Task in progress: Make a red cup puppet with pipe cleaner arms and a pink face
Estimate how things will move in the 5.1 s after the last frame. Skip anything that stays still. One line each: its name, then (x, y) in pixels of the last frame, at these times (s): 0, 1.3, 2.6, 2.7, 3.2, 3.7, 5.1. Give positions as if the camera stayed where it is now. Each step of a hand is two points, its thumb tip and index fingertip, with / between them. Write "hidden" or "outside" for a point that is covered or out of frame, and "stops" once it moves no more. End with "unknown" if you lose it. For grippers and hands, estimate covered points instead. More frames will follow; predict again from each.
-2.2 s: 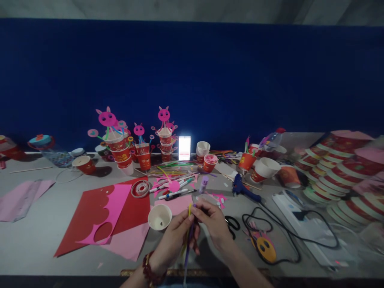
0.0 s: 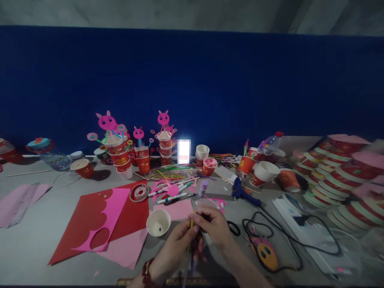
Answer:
bunch of yellow and purple pipe cleaners: (192, 238) (99, 237) (187, 238) (190, 238) (192, 238) (191, 236) (190, 234)
clear tape roll: (139, 193) (139, 193) (203, 221) (205, 223) (204, 216) stops
left hand: (201, 224)/(202, 233) (106, 225)/(111, 229) (190, 220)/(196, 225) (191, 218)/(198, 224) (192, 219)/(198, 220) (191, 216)/(197, 220) (189, 215)/(196, 219)
right hand: (190, 214)/(195, 225) (142, 196)/(143, 192) (211, 215)/(206, 223) (215, 217)/(209, 224) (215, 228)/(216, 234) (224, 220)/(220, 222) (207, 228)/(206, 216)

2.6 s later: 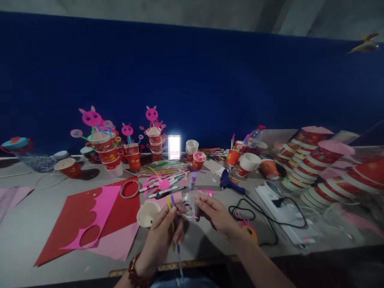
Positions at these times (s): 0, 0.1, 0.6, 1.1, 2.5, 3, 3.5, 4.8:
bunch of yellow and purple pipe cleaners: (175, 224) (177, 224) (180, 224) (179, 222) (178, 220) (165, 212) (177, 211) hidden
clear tape roll: (188, 207) (191, 209) (190, 203) (189, 202) (188, 202) (195, 201) (191, 207) (190, 212)
left hand: (177, 208)/(183, 212) (179, 206)/(185, 212) (179, 207)/(186, 208) (178, 204)/(184, 208) (177, 204)/(184, 207) (169, 207)/(177, 210) (181, 212)/(184, 213) unknown
right hand: (196, 202)/(193, 210) (201, 203)/(196, 210) (201, 214)/(202, 219) (210, 206)/(206, 208) (193, 214)/(192, 204) (199, 212)/(201, 208) (195, 219)/(196, 213) (186, 216)/(184, 215)

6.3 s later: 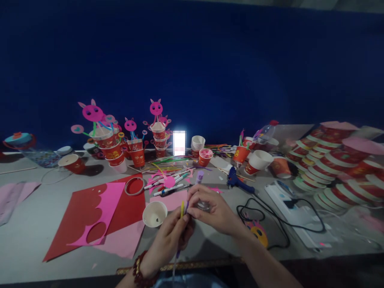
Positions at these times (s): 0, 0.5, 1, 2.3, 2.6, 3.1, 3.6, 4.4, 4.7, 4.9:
bunch of yellow and purple pipe cleaners: (182, 220) (183, 219) (183, 220) (183, 219) (184, 219) (186, 222) (186, 219) (194, 226) (197, 231) (196, 227)
clear tape roll: (203, 206) (203, 206) (204, 206) (201, 209) (201, 212) (198, 212) (195, 216) (189, 211) (187, 212) (185, 207)
left hand: (189, 214)/(192, 220) (189, 213)/(193, 223) (188, 212)/(195, 222) (190, 215)/(195, 226) (190, 216)/(193, 230) (193, 220)/(195, 238) (190, 218)/(195, 235) (199, 229)/(201, 249) (202, 232)/(203, 254) (202, 228)/(203, 249)
right hand: (189, 209)/(190, 212) (189, 209)/(190, 213) (190, 208)/(192, 214) (188, 206)/(187, 199) (192, 211)/(188, 214) (189, 217)/(188, 216) (198, 203)/(201, 214) (185, 214)/(196, 211) (182, 212)/(193, 211) (180, 210)/(191, 209)

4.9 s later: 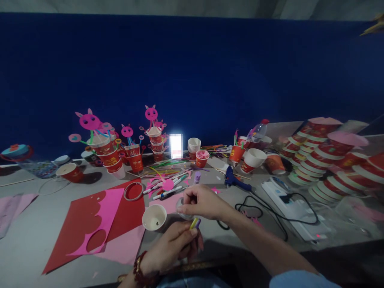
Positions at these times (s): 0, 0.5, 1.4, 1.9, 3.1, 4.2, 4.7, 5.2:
bunch of yellow and purple pipe cleaners: (194, 226) (187, 225) (181, 218) (178, 222) (185, 222) (179, 228) stops
clear tape roll: (183, 208) (176, 208) (195, 224) (199, 220) (200, 221) (194, 219) (196, 216) (197, 210)
black-handled scissors: (221, 222) (221, 222) (221, 222) (221, 222) (221, 222) (221, 222) (221, 222) (217, 213)
left hand: (200, 227)/(202, 248) (194, 219)/(198, 240) (188, 219)/(192, 233) (183, 217)/(190, 236) (190, 221)/(191, 229) (186, 209)/(187, 211) stops
right hand: (178, 211)/(188, 209) (174, 211)/(181, 209) (191, 247)/(200, 233) (200, 227)/(206, 228) (187, 219)/(195, 221) (194, 228)/(184, 201) (196, 224)/(190, 203) (227, 220)/(224, 217)

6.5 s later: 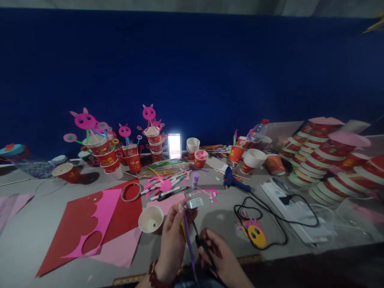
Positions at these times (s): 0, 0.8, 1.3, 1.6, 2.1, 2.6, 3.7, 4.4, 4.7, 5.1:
bunch of yellow and purple pipe cleaners: (185, 229) (188, 233) (181, 232) (180, 234) (187, 238) (184, 239) (185, 243) (185, 246) (184, 245) (178, 250)
clear tape roll: (194, 203) (199, 208) (194, 202) (193, 204) (198, 217) (192, 221) (194, 225) (196, 226) (195, 228) (196, 222)
black-handled scissors: (200, 239) (197, 236) (211, 225) (218, 228) hidden hidden (207, 228) stops
left hand: (183, 207)/(185, 204) (187, 211)/(190, 208) (179, 207)/(182, 205) (179, 211)/(181, 215) (188, 234)/(195, 234) (187, 236)/(191, 237) (189, 241)/(194, 240) (189, 243)/(195, 244) (186, 242)/(189, 246) (181, 230)/(184, 237)
right hand: (197, 245)/(203, 248) (197, 243)/(199, 243) (211, 236)/(213, 235) (226, 237)/(225, 230) (200, 221)/(196, 213) (198, 222)/(194, 217) (199, 223)/(195, 220) (199, 225)/(197, 223) (200, 228)/(198, 227) (203, 231)/(198, 213)

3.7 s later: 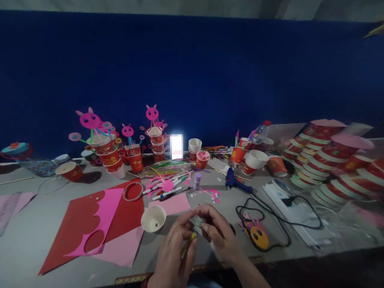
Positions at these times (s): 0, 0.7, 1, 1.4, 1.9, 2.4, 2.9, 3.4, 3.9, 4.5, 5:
bunch of yellow and purple pipe cleaners: (188, 242) (189, 245) (187, 244) (181, 249) (181, 245) (184, 237) (186, 232) (191, 235) (192, 233) (193, 235) (190, 228)
clear tape roll: (197, 224) (199, 225) (198, 227) (198, 222) (213, 183) (212, 179) stops
left hand: (192, 240)/(197, 240) (193, 243)/(199, 243) (190, 241)/(193, 245) (184, 229)/(187, 237) (183, 222)/(182, 226) (184, 221)/(184, 222) (187, 228)/(184, 217) (193, 228)/(193, 233) (191, 231)/(190, 234) (187, 235)/(184, 240) (188, 232)/(182, 246)
right hand: (201, 223)/(197, 220) (202, 224)/(200, 222) (204, 227)/(201, 227) (205, 231)/(201, 213) (216, 186)/(210, 181) (199, 222)/(196, 224) (190, 225)/(192, 229) (190, 212)/(194, 215) (190, 210)/(195, 216) (188, 217)/(192, 223) (187, 214)/(188, 215)

